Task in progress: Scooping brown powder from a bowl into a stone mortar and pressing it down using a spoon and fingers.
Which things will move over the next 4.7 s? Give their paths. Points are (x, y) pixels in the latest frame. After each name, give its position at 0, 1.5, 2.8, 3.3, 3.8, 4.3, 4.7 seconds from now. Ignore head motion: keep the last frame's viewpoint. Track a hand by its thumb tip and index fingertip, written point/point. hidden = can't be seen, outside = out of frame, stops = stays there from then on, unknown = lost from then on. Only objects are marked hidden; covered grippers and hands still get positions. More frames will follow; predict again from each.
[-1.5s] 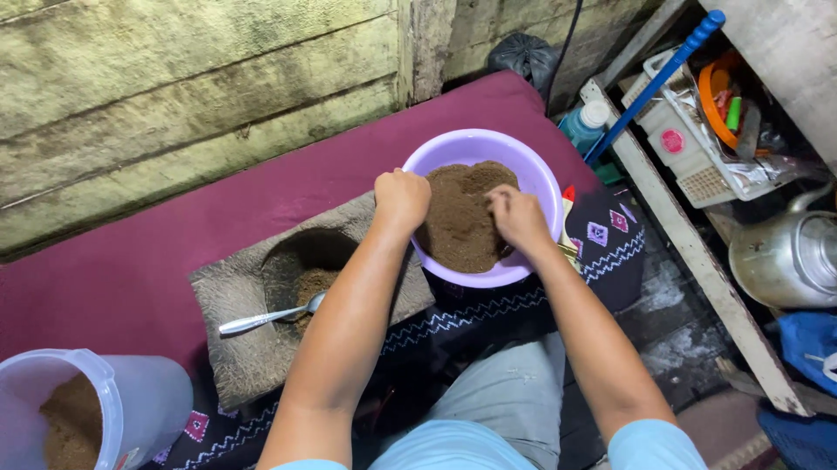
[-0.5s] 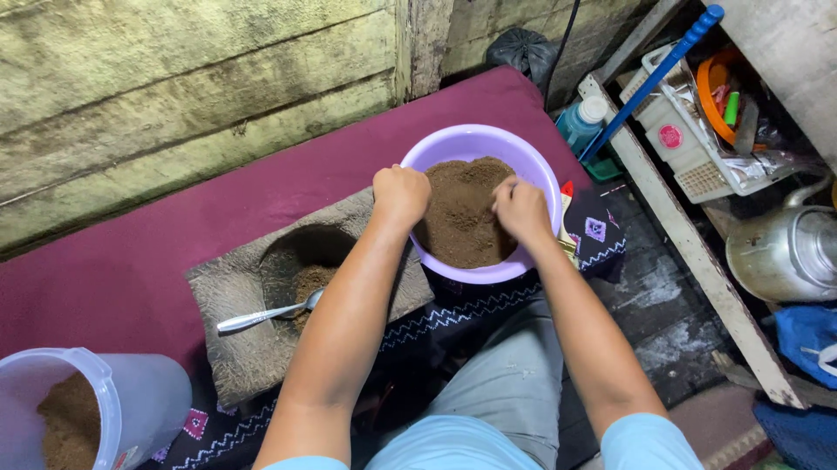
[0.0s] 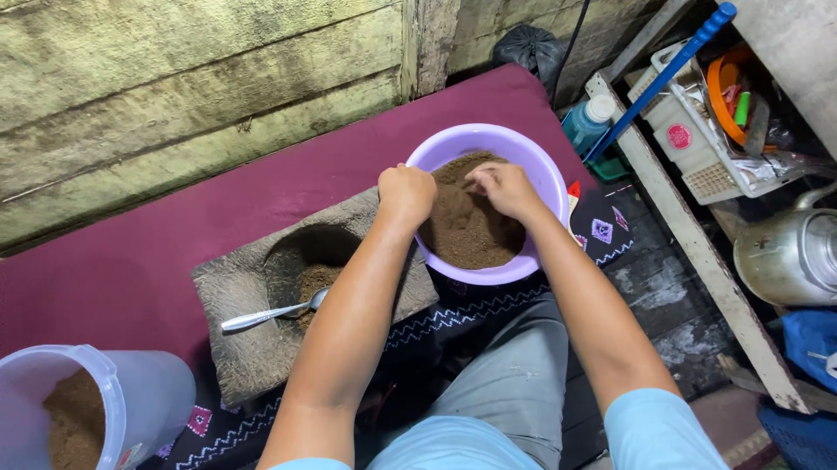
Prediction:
metal spoon with patterned handle: (277, 312) (277, 312) (286, 304) (295, 298) (305, 308) (296, 344) (331, 321)
metal spoon: (471, 183) (517, 194) (517, 194) (517, 194) (512, 195) (517, 206) (491, 238)
left hand: (418, 181)/(420, 191) (316, 364)/(313, 357) (260, 304)/(268, 295) (278, 304)/(292, 308) (289, 328)/(305, 310) (273, 362)/(303, 338) (310, 322)/(333, 321)
right hand: (475, 171)/(467, 177) (539, 258)/(534, 237) (390, 316)/(380, 300) (515, 232)/(505, 223) (530, 180)/(520, 167) (543, 203)/(539, 204) (500, 249)/(488, 241)

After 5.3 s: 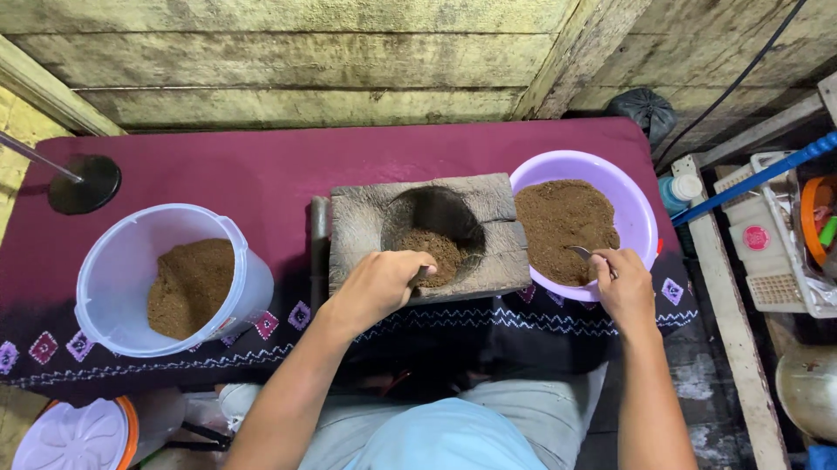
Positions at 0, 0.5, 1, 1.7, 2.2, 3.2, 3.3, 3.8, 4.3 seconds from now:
metal spoon with patterned handle: (418, 274) (396, 266) (398, 274) (400, 289) (374, 237) (371, 229) stops
metal spoon: (592, 257) (588, 217) (466, 261) (464, 268) (469, 263) (467, 217) (475, 215) (616, 211) (633, 261)
left hand: (418, 271)/(431, 267) (400, 262)/(407, 257) (401, 269)/(406, 268) (412, 279)/(417, 275) (381, 237)/(364, 197) (382, 219)/(427, 205) (385, 216)/(434, 202) (491, 179)/(528, 176) (547, 242)/(533, 229)
right hand: (595, 257)/(593, 252) (603, 241)/(602, 232) (474, 264)/(476, 272) (462, 274)/(466, 277) (467, 250)/(466, 263) (485, 190)/(486, 208) (494, 187)/(494, 207) (648, 189)/(640, 206) (636, 263)/(638, 269)

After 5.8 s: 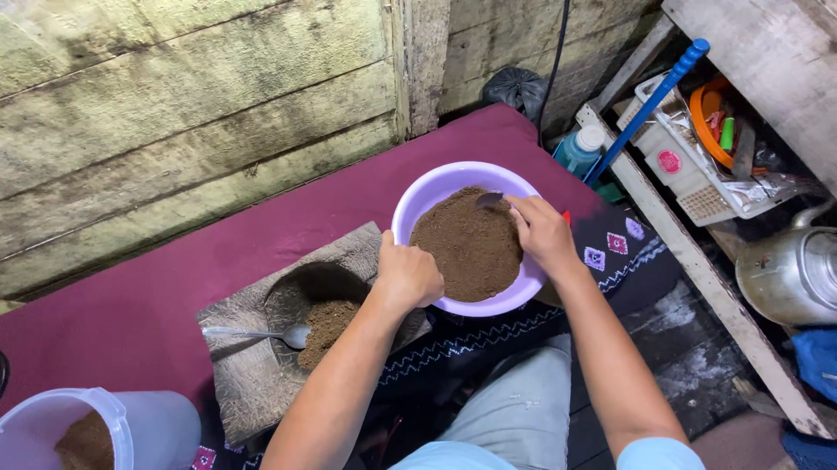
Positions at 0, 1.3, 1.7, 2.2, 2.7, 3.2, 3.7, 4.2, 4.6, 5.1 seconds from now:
metal spoon: (504, 204) (461, 261) (497, 289) (519, 220) (474, 227) (452, 273) (484, 290) (510, 262) (494, 260) (406, 309)
left hand: (434, 276)/(422, 275) (437, 276)/(422, 275) (435, 274)/(422, 274) (435, 274)/(423, 275) (438, 273)/(424, 269) (439, 276)/(422, 272) (436, 275)/(422, 272) (440, 272)/(428, 274) (372, 351)/(377, 315) (254, 415)/(256, 395)
right hand: (509, 210)/(503, 198) (472, 255)/(463, 254) (502, 282)/(493, 283) (525, 231)/(512, 217) (476, 235)/(468, 234) (457, 263)/(454, 270) (475, 284)/(480, 291) (503, 260)/(497, 252) (524, 272)/(512, 263) (440, 317)/(431, 309)

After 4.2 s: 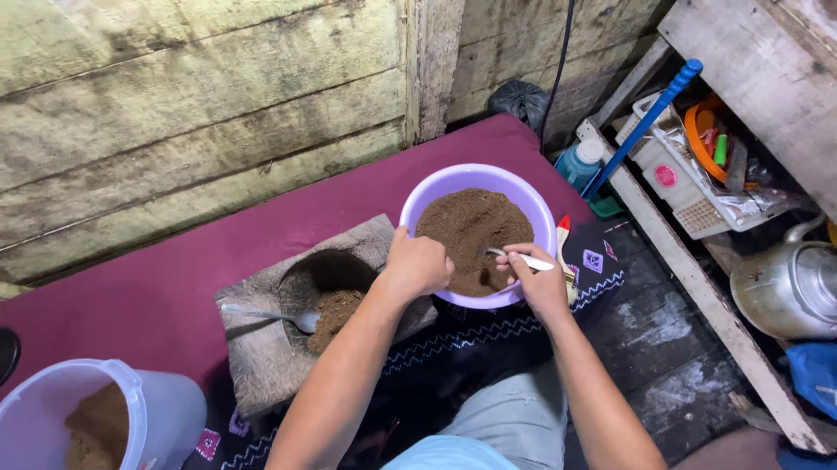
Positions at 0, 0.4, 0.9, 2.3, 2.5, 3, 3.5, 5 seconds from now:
metal spoon with patterned handle: (272, 315) (272, 315) (272, 315) (283, 280) (285, 283) (279, 280) (283, 280) (297, 306)
metal spoon: (513, 257) (498, 253) (415, 292) (301, 324) (294, 343) (308, 297) (314, 320) (359, 283)
left hand: (446, 263)/(435, 267) (382, 332)/(387, 298) (268, 387)/(270, 368) (264, 267)/(262, 265) (267, 268)/(266, 264) (259, 273)/(261, 266) (261, 276)/(263, 269) (278, 318)/(284, 314)
right hand: (507, 255)/(501, 248) (526, 265)/(515, 257) (447, 300)/(439, 293) (321, 329)/(304, 316) (310, 364)/(308, 355) (323, 306)/(318, 295) (333, 319)/(328, 312) (371, 290)/(365, 285)

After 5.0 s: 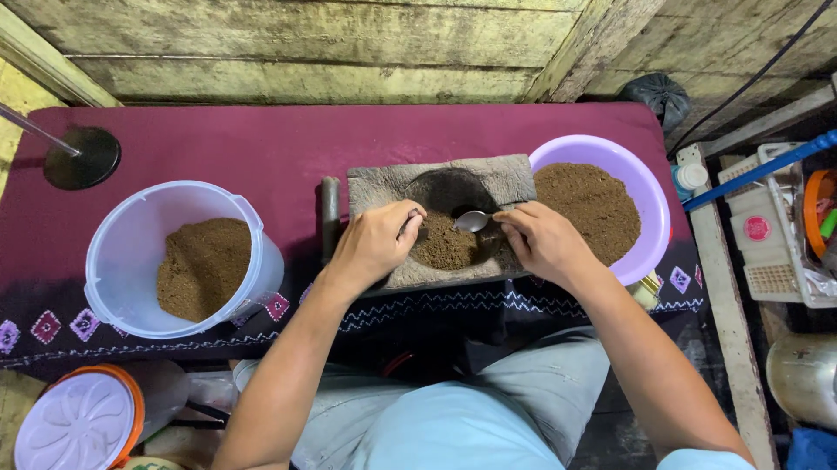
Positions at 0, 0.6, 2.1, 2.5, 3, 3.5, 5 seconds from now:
metal spoon with patterned handle: (413, 217) (429, 251) (390, 214) stops
metal spoon: (492, 217) (477, 255) (522, 193) (631, 183) (672, 213) (611, 213) (616, 202)
left hand: (420, 220)/(420, 219) (431, 250)/(434, 247) (429, 192)/(464, 179) (511, 153)/(568, 155) (566, 158)/(551, 151) (543, 165)/(534, 169) (543, 164)/(537, 170)
right hand: (502, 227)/(497, 221) (489, 259)/(489, 260) (551, 177)/(540, 185) (671, 171)/(654, 177) (676, 226)/(676, 215) (623, 228)/(612, 217) (635, 205)/(624, 197)

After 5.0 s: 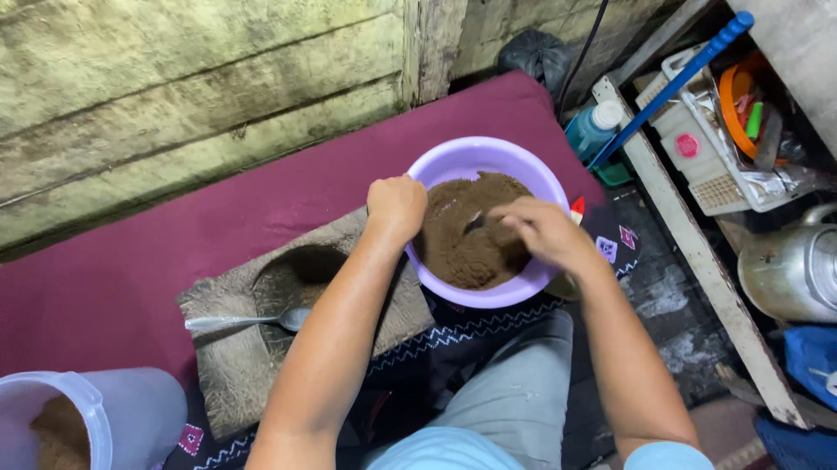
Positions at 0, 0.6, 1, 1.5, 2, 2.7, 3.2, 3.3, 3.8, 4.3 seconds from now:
metal spoon: (484, 221) (522, 242) (481, 259) (484, 235) (510, 241) (512, 220) (463, 262) (489, 234) (491, 241) (475, 246)
right hand: (504, 219)/(492, 212) (536, 236)/(534, 244) (489, 226)/(489, 243) (494, 216)/(488, 232) (515, 221)/(515, 239) (531, 224)/(519, 216) (477, 261)/(470, 260) (504, 238)/(498, 238) (503, 260)/(492, 253) (477, 246)/(469, 234)

